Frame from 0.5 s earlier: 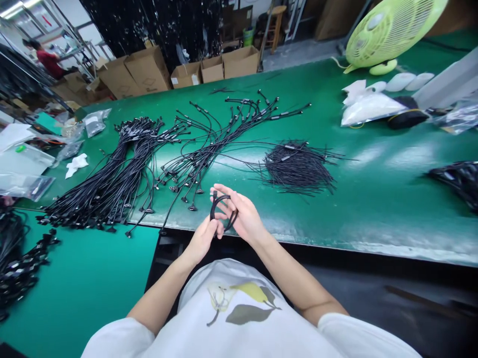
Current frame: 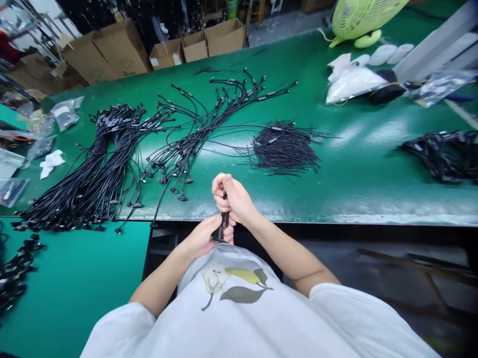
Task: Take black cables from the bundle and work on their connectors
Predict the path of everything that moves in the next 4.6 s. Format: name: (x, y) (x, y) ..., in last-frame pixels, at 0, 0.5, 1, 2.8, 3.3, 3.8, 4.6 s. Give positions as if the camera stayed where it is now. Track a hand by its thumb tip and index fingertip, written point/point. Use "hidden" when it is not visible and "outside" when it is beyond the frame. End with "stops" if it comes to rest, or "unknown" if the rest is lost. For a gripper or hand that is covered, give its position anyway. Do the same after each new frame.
coiled black cable: (223, 218) (227, 204) (229, 215) (239, 204) (234, 182) (225, 205) (241, 197)
left hand: (223, 214)/(233, 224) (226, 208)/(224, 222) (233, 215)/(227, 224) unknown
right hand: (225, 173)/(217, 189) (227, 197)/(221, 193) (233, 217)/(235, 216) (229, 206)/(235, 207) (233, 186)/(234, 189) (229, 202)/(230, 205) (243, 204)/(241, 202)

